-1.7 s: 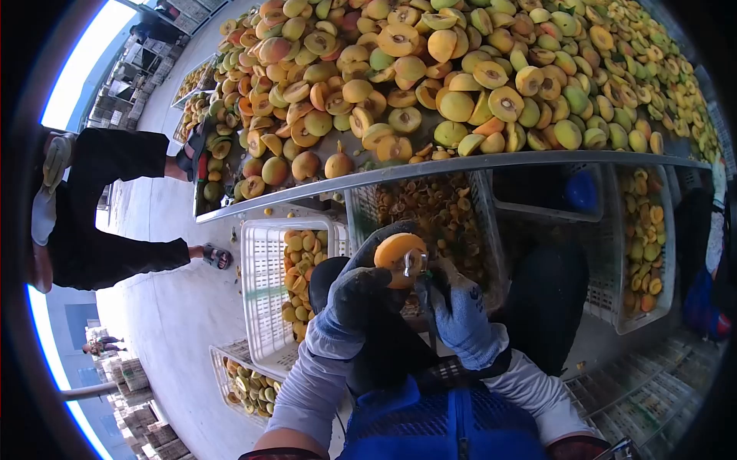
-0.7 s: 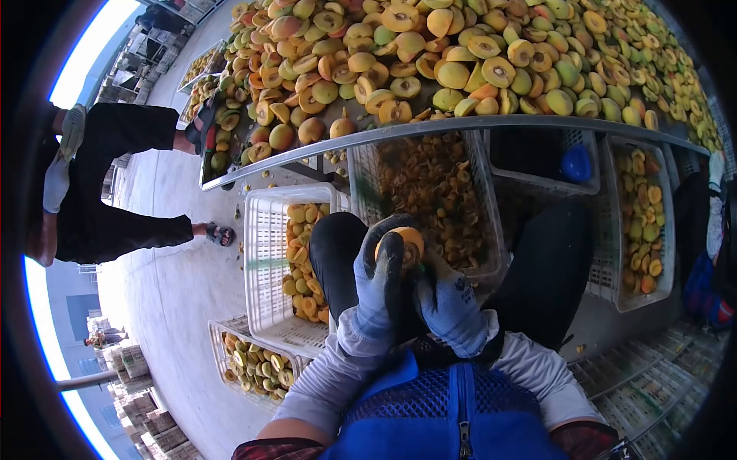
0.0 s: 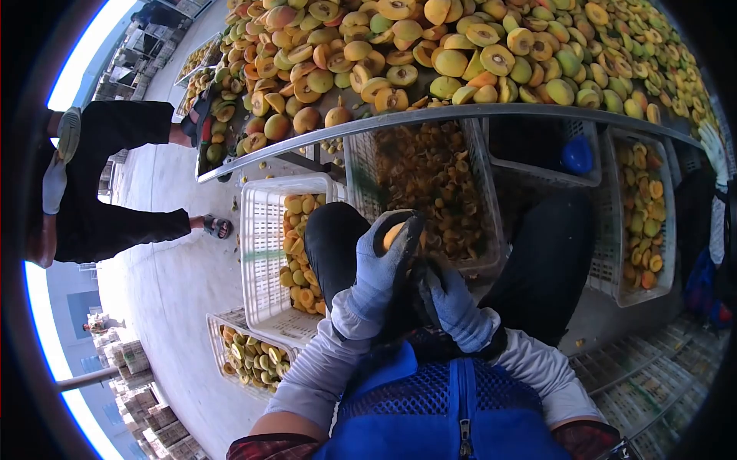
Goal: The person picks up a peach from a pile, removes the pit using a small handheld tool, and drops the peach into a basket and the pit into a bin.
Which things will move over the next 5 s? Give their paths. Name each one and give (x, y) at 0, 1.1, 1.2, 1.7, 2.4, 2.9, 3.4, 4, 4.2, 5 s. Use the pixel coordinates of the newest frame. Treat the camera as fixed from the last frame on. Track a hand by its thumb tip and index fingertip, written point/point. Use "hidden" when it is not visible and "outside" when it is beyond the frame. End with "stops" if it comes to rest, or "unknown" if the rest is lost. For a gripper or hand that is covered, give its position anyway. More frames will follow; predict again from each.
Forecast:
green-handled pitting tool: hidden hidden hidden hidden (428, 277) (431, 267) (432, 232) (418, 199) (404, 222) hidden
orange peach half: (403, 238) (409, 236) (410, 237) (410, 244) (422, 249) (353, 259) hidden hidden hidden hidden
orange peach half: (337, 118) (337, 118) (337, 118) (337, 118) (337, 118) (337, 118) (306, 114) (372, 184) (382, 211) (409, 238)
peach pit with flesh: hidden hidden hidden hidden hidden (421, 246) (433, 215) hidden hidden hidden
left hand: (416, 229)/(418, 216) (425, 232)/(428, 216) (421, 232)/(427, 219) (417, 234)/(423, 222) (421, 234)/(440, 232) (340, 242)/(349, 231) (354, 114)/(327, 111) (352, 175)/(374, 154) (392, 202)/(381, 171) (402, 217)/(412, 213)
right hand: (420, 273)/(417, 256) (421, 284)/(414, 270) (419, 284)/(413, 267) (418, 285)/(414, 259) (438, 265)/(431, 301) (445, 253)/(429, 287) (439, 223)/(422, 242) (426, 204)/(407, 208) (401, 235)/(411, 214) (413, 269)/(415, 259)

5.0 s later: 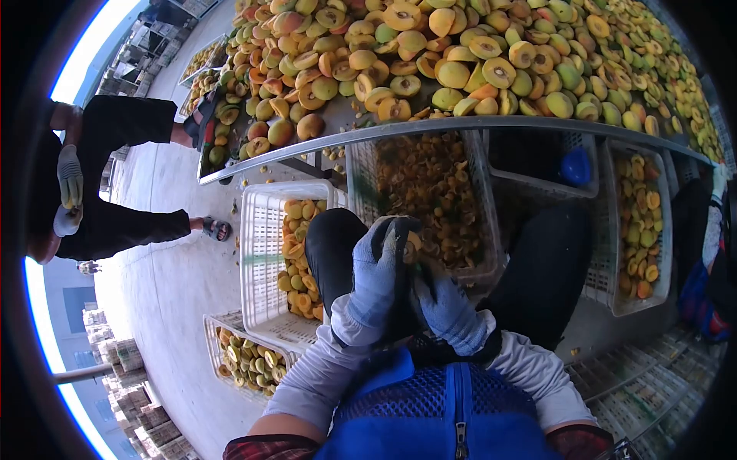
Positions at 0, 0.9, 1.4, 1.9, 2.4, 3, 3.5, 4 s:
green-handled pitting tool: hidden (424, 271) (425, 279) (425, 287) (431, 272) (422, 231) (383, 229) hidden
orange peach half: (409, 246) (411, 253) (416, 262) (425, 262) (283, 235) hidden hidden hidden
blushed peach half: (310, 127) (310, 127) (310, 127) (310, 127) (310, 127) (312, 117) (360, 209) (382, 241)
peach pit with flesh: hidden hidden hidden hidden (427, 254) (419, 214) hidden hidden
left hand: (403, 226)/(413, 222) (401, 234)/(412, 226) (414, 241)/(421, 238) (422, 239)/(438, 244) (293, 234)/(284, 229) (325, 124)/(311, 116) (341, 210)/(355, 193) (377, 228)/(385, 222)
right hand: (412, 276)/(414, 267) (420, 274)/(430, 259) (415, 297)/(419, 277) (437, 274)/(428, 310) (446, 261)/(430, 291) (433, 222)/(414, 252) (381, 240)/(384, 232) (391, 280)/(397, 261)

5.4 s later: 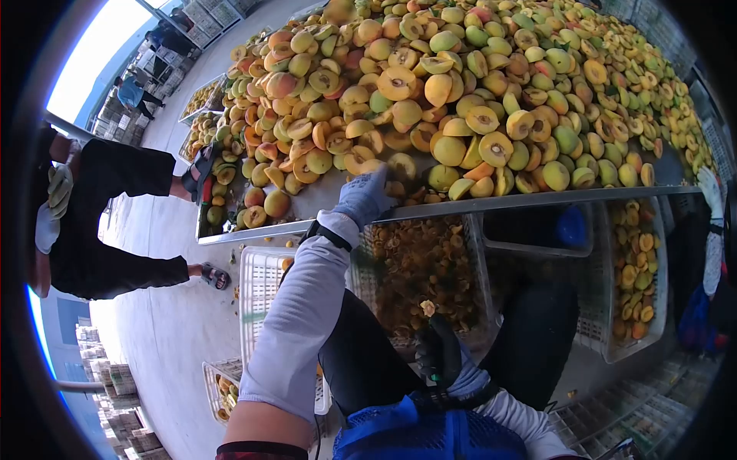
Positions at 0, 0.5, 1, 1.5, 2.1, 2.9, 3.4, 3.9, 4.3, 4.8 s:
green-handled pitting tool: (432, 322) (426, 313) (409, 356) (411, 363) (413, 372) (442, 320) (455, 285) (433, 316) (411, 344) (410, 360)
yellow-orange peach half: (391, 187) (385, 313) (395, 342) (399, 341) (407, 351) hidden hidden hidden hidden hidden
yellow-orange peach half: (401, 167) (401, 167) (401, 167) (401, 167) (401, 167) (401, 167) (427, 274) (399, 328) (392, 339) (397, 354)
left hand: (397, 198)/(389, 169) (380, 300)/(388, 290) (384, 333)/(395, 319) (408, 339)/(413, 322) (403, 337)/(423, 337) (358, 209)/(345, 198) (422, 291)/(434, 247) (407, 327)/(403, 300) (375, 312)/(393, 309) (394, 334)/(400, 325)
right hand: (438, 316)/(428, 337) (427, 325)/(422, 321) (401, 369)/(408, 351) (417, 364)/(407, 378) (422, 363)/(419, 390) (449, 318)/(437, 335) (459, 294)/(443, 305) (416, 334)/(416, 316) (413, 350)/(418, 332) (406, 370)/(411, 349)

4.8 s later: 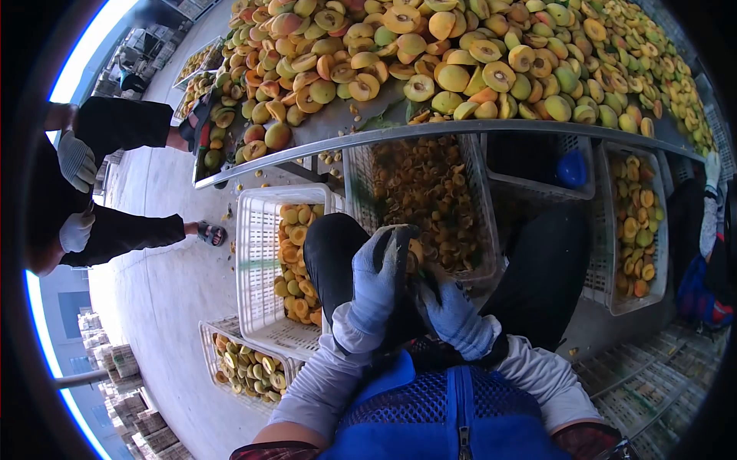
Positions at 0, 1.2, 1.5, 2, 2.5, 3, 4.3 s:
green-handled pitting tool: (420, 276) hidden hidden (418, 288) (414, 299) (423, 299) (463, 204)
yellow-orange peach half: (410, 254) (423, 255) (427, 259) (423, 260) (417, 268) (423, 274) hidden
yellow peach half: (364, 86) (364, 86) (364, 86) (364, 86) (364, 86) (364, 86) (436, 195)
left hand: (404, 238)/(410, 231) (418, 250)/(420, 231) (420, 253)/(426, 235) (413, 250)/(423, 235) (407, 261)/(414, 247) (420, 253)/(430, 251) (430, 218)/(440, 176)
right hand: (417, 287)/(421, 264) (425, 290)/(426, 273) (430, 285)/(419, 288) (431, 281)/(417, 314) (427, 286)/(416, 321) (431, 284)/(428, 318) (456, 208)/(449, 218)

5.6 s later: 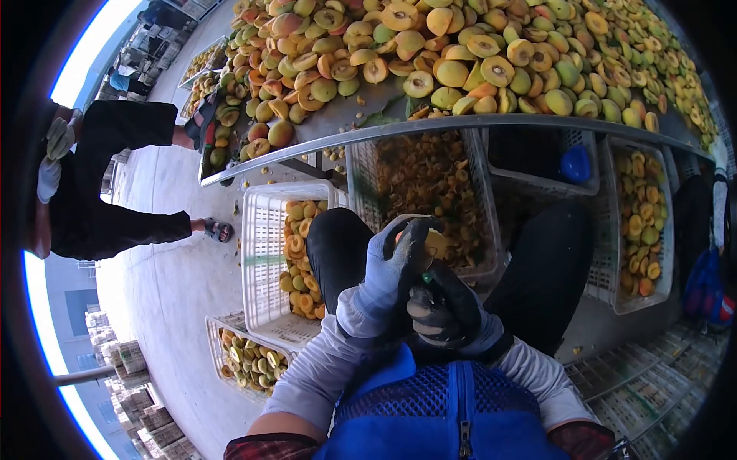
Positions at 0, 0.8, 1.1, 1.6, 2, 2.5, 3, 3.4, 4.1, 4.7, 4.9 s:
green-handled pitting tool: (427, 276) (437, 253) (436, 232) (447, 220) (451, 221) (458, 201) (428, 230) (428, 241) (427, 268) (432, 248) (432, 238)
yellow peach half: (428, 244) (313, 219) hidden hidden hidden hidden hidden hidden hidden hidden hidden
orange peach half: hidden hidden hidden hidden (339, 104) (406, 171) (401, 220) (413, 218) (419, 240) (293, 210) hidden
left hand: (426, 230)/(433, 224) (305, 208)/(315, 205) (319, 140)/(307, 132) (353, 78)/(339, 59) (348, 117)/(336, 81) (405, 178)/(400, 162) (389, 198)/(399, 198) (399, 198)/(415, 188) (408, 224)/(416, 210) (294, 202)/(296, 195) (301, 182)/(292, 181)
right hand: (435, 265)/(421, 299) (445, 237)/(439, 254) (442, 228)/(435, 248) (454, 214)/(441, 238) (455, 215)/(441, 242) (444, 217)/(444, 207) (422, 241)/(436, 224) (420, 256)/(435, 225) (417, 278)/(417, 264) (443, 241)/(428, 263) (439, 237)/(420, 251)

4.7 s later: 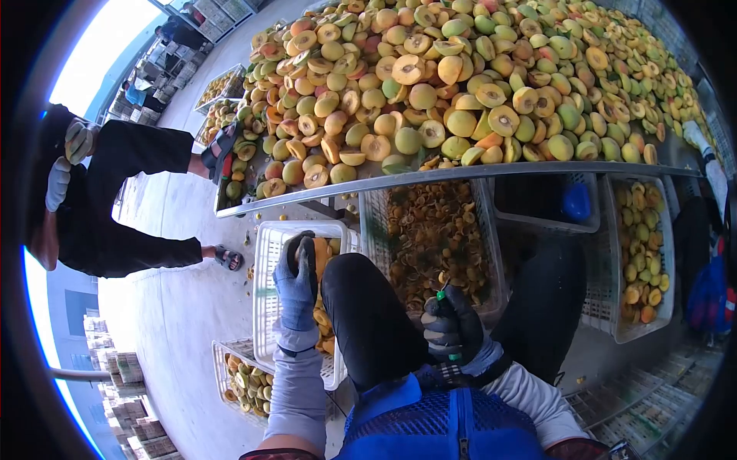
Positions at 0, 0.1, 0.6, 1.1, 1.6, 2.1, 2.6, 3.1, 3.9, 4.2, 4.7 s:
green-handled pitting tool: (441, 294) (440, 284) (452, 256) (435, 258) (427, 297) (436, 299) (444, 301) (445, 282) (456, 276) (460, 271) (468, 247)
yellow peach half: (375, 147) (375, 147) (372, 168) (401, 253) (419, 274) (421, 285) (379, 287) hidden hidden hidden hidden
yellow peach half: (343, 174) (343, 174) (343, 174) (343, 174) (343, 174) (343, 174) (343, 174) (365, 157) (367, 149) (377, 147) (441, 245)
left hand: (315, 247)/(315, 240) (320, 227)/(311, 225) (379, 188)/(378, 158) (399, 251)/(400, 236) (406, 265)/(417, 260) (425, 280)/(431, 263) (370, 272)/(369, 259) (380, 166)/(355, 155) (383, 158)/(360, 144) (393, 161)/(375, 146) (440, 276)/(437, 221)
right hand: (451, 288)/(437, 307) (447, 283)/(430, 296) (452, 259)/(438, 270) (427, 281)/(430, 264) (421, 307)/(426, 284) (439, 307)/(420, 331) (454, 293)/(450, 313) (454, 273)/(444, 292) (459, 269)/(445, 291) (460, 263)/(447, 280) (459, 256)/(452, 255)

